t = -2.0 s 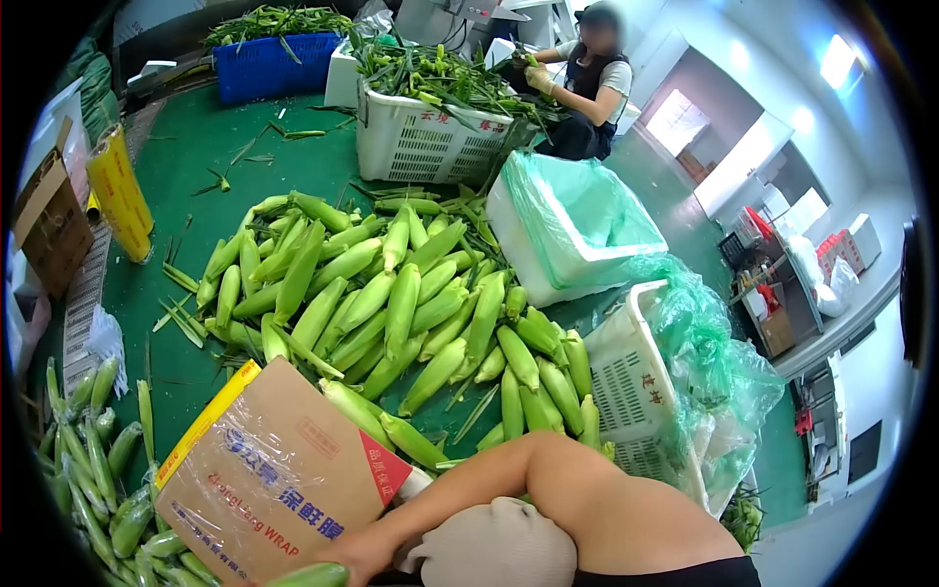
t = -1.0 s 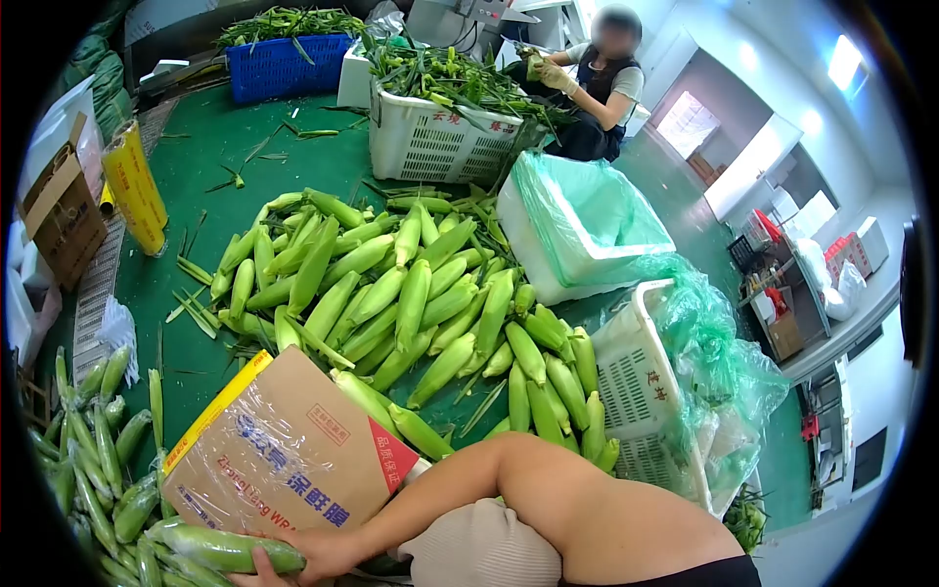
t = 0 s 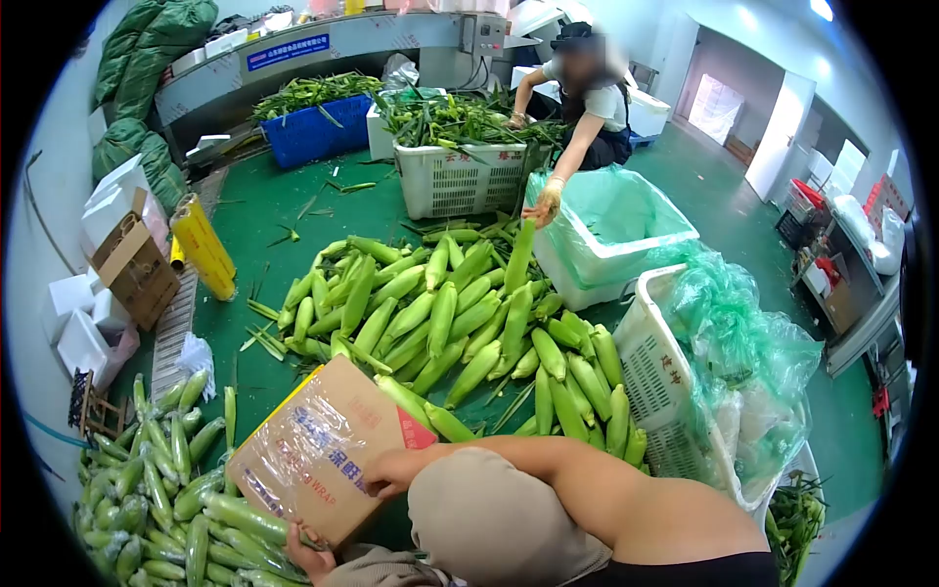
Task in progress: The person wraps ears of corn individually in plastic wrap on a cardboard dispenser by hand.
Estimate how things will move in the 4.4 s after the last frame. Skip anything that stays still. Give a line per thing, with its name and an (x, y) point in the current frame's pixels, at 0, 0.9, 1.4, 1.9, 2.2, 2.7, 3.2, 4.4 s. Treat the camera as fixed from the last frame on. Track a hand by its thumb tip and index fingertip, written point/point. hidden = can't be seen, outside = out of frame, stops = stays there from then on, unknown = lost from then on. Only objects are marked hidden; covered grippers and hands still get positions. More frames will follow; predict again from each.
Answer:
green ear of corn: (246, 518) (213, 579) hidden hidden hidden hidden hidden hidden
green ear of corn: (472, 373) (472, 373) (472, 373) (472, 373) (472, 373) (447, 337) (278, 447) (305, 441)
clear plastic wrap film: (291, 443) (291, 443) (291, 443) (291, 443) (291, 443) (291, 443) (291, 443) (306, 430)
left hand: (288, 526)/(291, 517) outside unknown
right hand: (381, 498)/(371, 491) (398, 498)/(383, 495) (399, 495)/(385, 496) (392, 430)/(391, 421) (441, 362)/(459, 362) (439, 342)/(439, 348) (309, 439)/(281, 421) (351, 415)/(335, 410)

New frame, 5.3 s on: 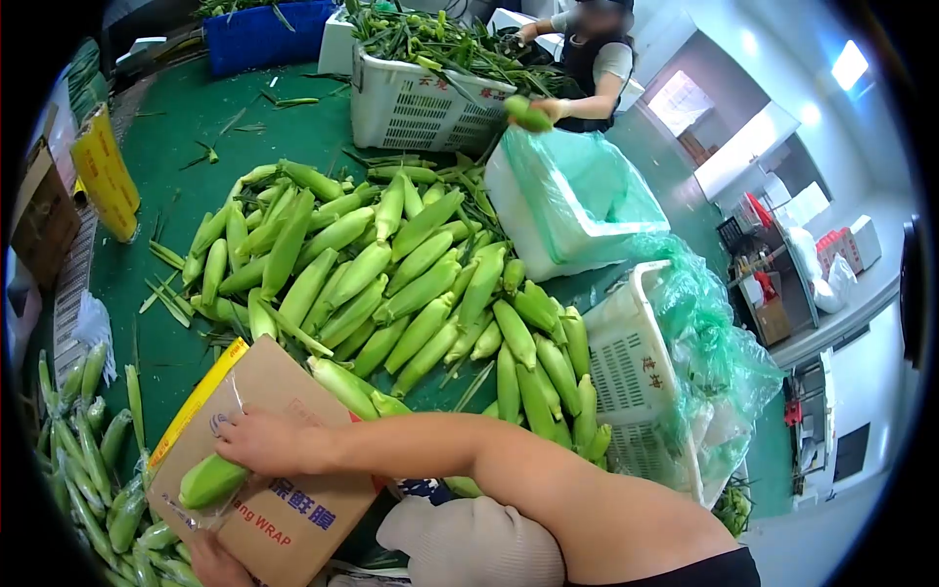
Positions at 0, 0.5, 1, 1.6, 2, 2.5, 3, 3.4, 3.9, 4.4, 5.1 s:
green ear of corn: (216, 477) (238, 511) (230, 500) (329, 545) (391, 577) outside hidden hidden hidden hidden hidden
green ear of corn: (425, 357) (425, 357) (425, 357) (425, 357) (425, 357) (425, 357) (425, 357) (425, 357) (425, 357) (314, 390) (239, 484)
clear plastic wrap film: (220, 433) (221, 432) (236, 416) (230, 438) (234, 470) (234, 470) (234, 470) (234, 470) (234, 470) (234, 470) (236, 454)
left hand: (210, 539)/(205, 535) (223, 507)/(196, 485) (225, 512)/(202, 483) (330, 584)/(312, 547) outside/(378, 565) outside/(208, 585) unknown
right hand: (259, 484)/(235, 451) (265, 518)/(220, 477) (250, 524)/(220, 481) (257, 526)/(216, 504) (330, 573)/(296, 565) outside/(267, 571) (340, 540)/(307, 521) (391, 356)/(388, 325) (431, 354)/(405, 324) (356, 405)/(335, 367) (326, 470)/(307, 474)

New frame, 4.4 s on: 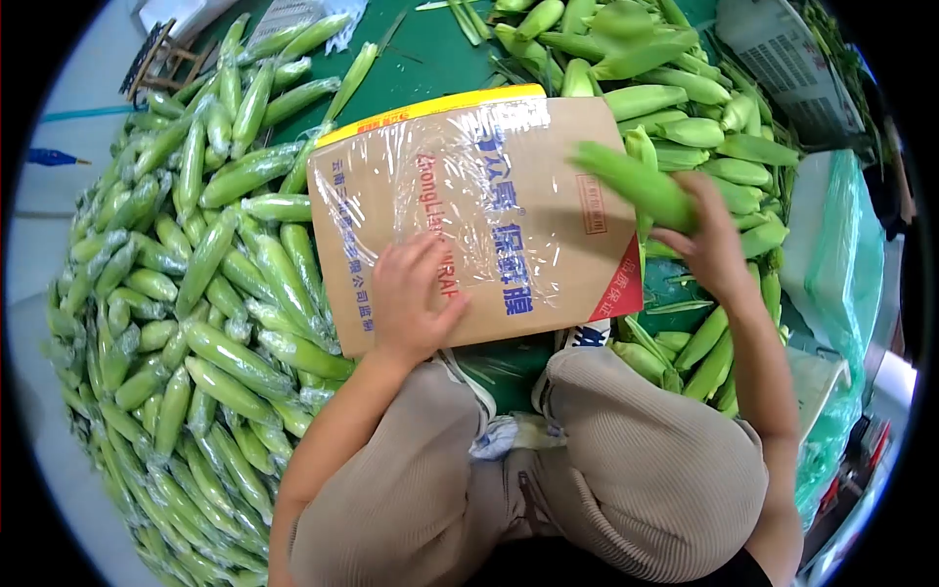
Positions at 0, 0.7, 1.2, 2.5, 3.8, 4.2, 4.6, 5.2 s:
green ear of corn: (637, 185) (463, 204) (425, 212) (400, 173) (292, 344) (42, 399) hidden hidden
green ear of corn: (690, 232) (690, 232) (690, 232) hidden hidden hidden hidden (679, 142)
clear plastic wrap film: (448, 191) (461, 177) (433, 162) (432, 146) (450, 175) stops
left hand: (461, 299)/(436, 251) (427, 237)/(439, 202) (417, 267)/(388, 206) (424, 197)/(438, 150) (329, 364)/(307, 321) (43, 387)/(51, 381) (402, 304)/(386, 264) (443, 292)/(417, 249)
right hand: (657, 234)/(673, 185) (569, 263)/(550, 251) (465, 236)/(451, 178) (447, 201)/(462, 167) (381, 409)/(353, 333) (496, 381)/(474, 338) (671, 197)/(689, 174) (681, 189)/(705, 148)

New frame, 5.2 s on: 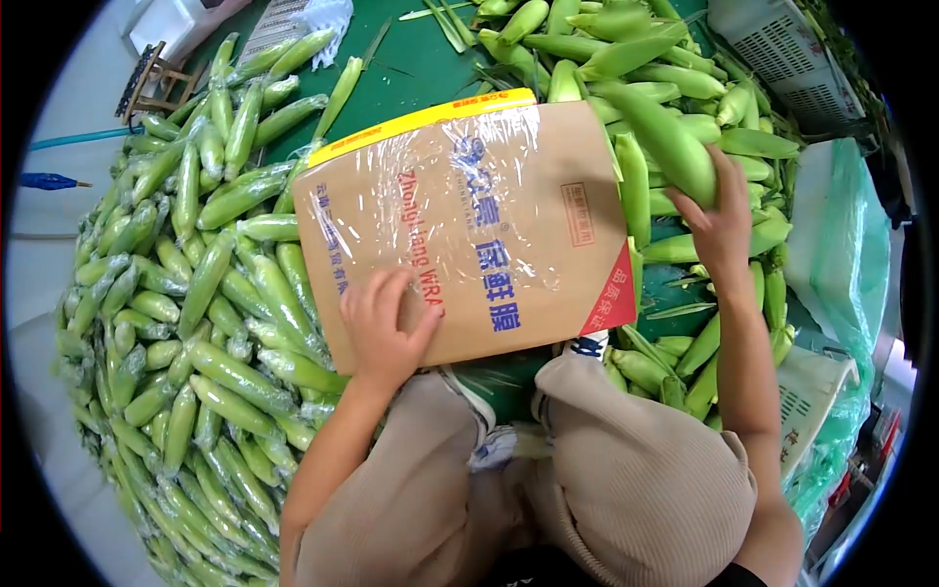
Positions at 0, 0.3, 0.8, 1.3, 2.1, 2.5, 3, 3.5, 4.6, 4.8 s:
green ear of corn: (668, 144) (423, 219) (447, 215) (396, 219) (395, 191) (431, 226) (503, 406) (443, 393) hidden hidden
clear plastic wrap film: (440, 191) (440, 191) (443, 178) (423, 176) (448, 144) (440, 167) (457, 177) (439, 190) stops
left hand: (428, 311)/(400, 270) (409, 255)/(379, 196) (412, 252)/(406, 196) (399, 288)/(355, 222) (369, 159)/(346, 119) (397, 238)/(401, 185) (473, 436)/(490, 397) (402, 403)/(406, 355) (403, 318)/(386, 276) (460, 324)/(456, 277)
right hand: (670, 195)/(695, 149) (463, 238)/(427, 177) (560, 261)/(544, 249) (466, 233)/(442, 181) (454, 235)/(427, 151) (426, 251)/(440, 208) (411, 267)/(379, 205) (505, 440)/(481, 394) (677, 224)/(701, 209) (660, 272)/(680, 232)

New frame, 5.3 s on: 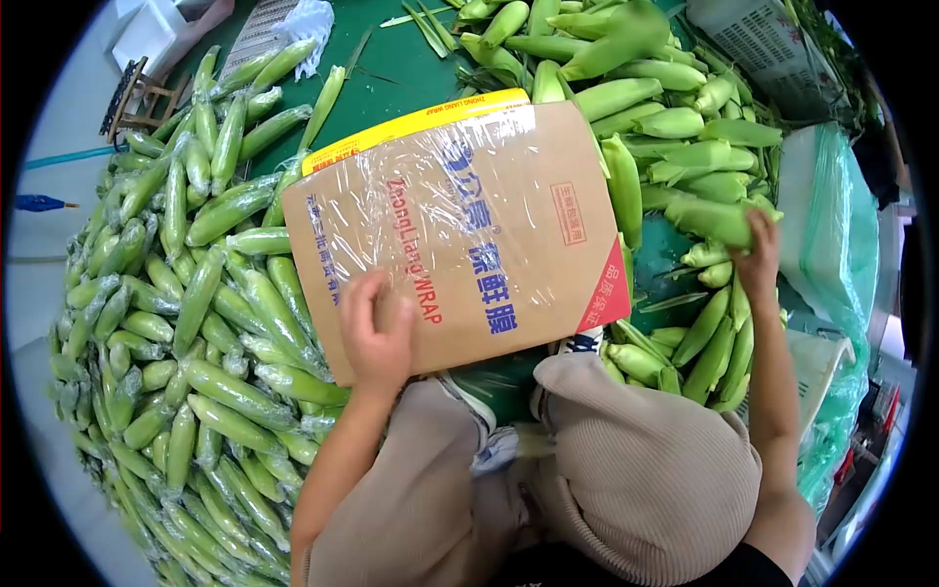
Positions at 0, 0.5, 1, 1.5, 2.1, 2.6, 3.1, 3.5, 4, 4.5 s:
green ear of corn: (712, 220) (415, 208) (439, 205) (395, 212) (436, 278) (406, 170) (456, 278) (496, 361) (499, 414) (216, 387)
clear plastic wrap film: (433, 198) (433, 198) (442, 172) (419, 167) (434, 194) (438, 152) (428, 172) (428, 179) (428, 190) (428, 190)
left hand: (404, 299)/(383, 269) (410, 250)/(382, 195) (408, 245)/(389, 195) (396, 267)/(344, 196) (393, 300)/(381, 270) (380, 188)/(373, 137) (422, 311)/(425, 264) (458, 407)/(473, 355) (463, 448)/(466, 403) (290, 373)/(298, 336)
right hand: (730, 246)/(742, 211) (463, 238)/(434, 173) (553, 257)/(538, 245) (447, 224)/(433, 171) (467, 309)/(448, 251) (433, 209)/(409, 139) (404, 232)/(377, 195) (414, 247)/(385, 224) (531, 434)/(507, 401) (271, 419)/(283, 339)

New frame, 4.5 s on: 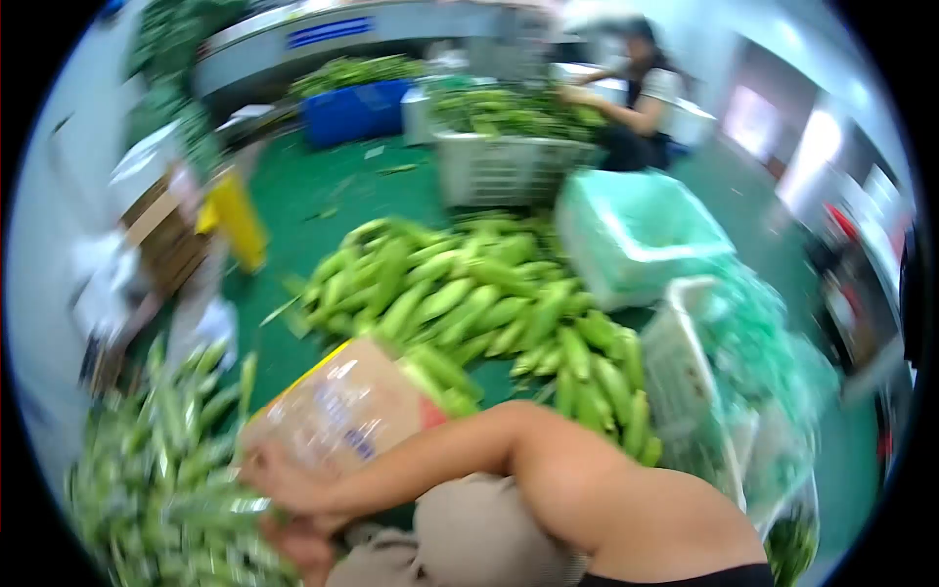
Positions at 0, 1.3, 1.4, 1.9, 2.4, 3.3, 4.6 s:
green ear of corn: (442, 370) (442, 370) (442, 370) (440, 360) (291, 421) (310, 418) (293, 408)
clear plastic wrap film: (323, 411) (323, 411) (323, 411) (323, 411) (323, 411) (320, 404) (320, 388)
left hand: (259, 494)/(261, 479) (349, 493)/(338, 469) (358, 492)/(342, 465) (323, 465)/(304, 442) (311, 453)/(285, 438) (315, 434)/(298, 403) (286, 420)/(277, 397)
right hand: (248, 491)/(251, 468) (364, 458)/(366, 453) (393, 398)/(395, 388) (448, 381)/(461, 368) (326, 415)/(294, 396) (337, 407)/(324, 388) (312, 427)/(297, 394)

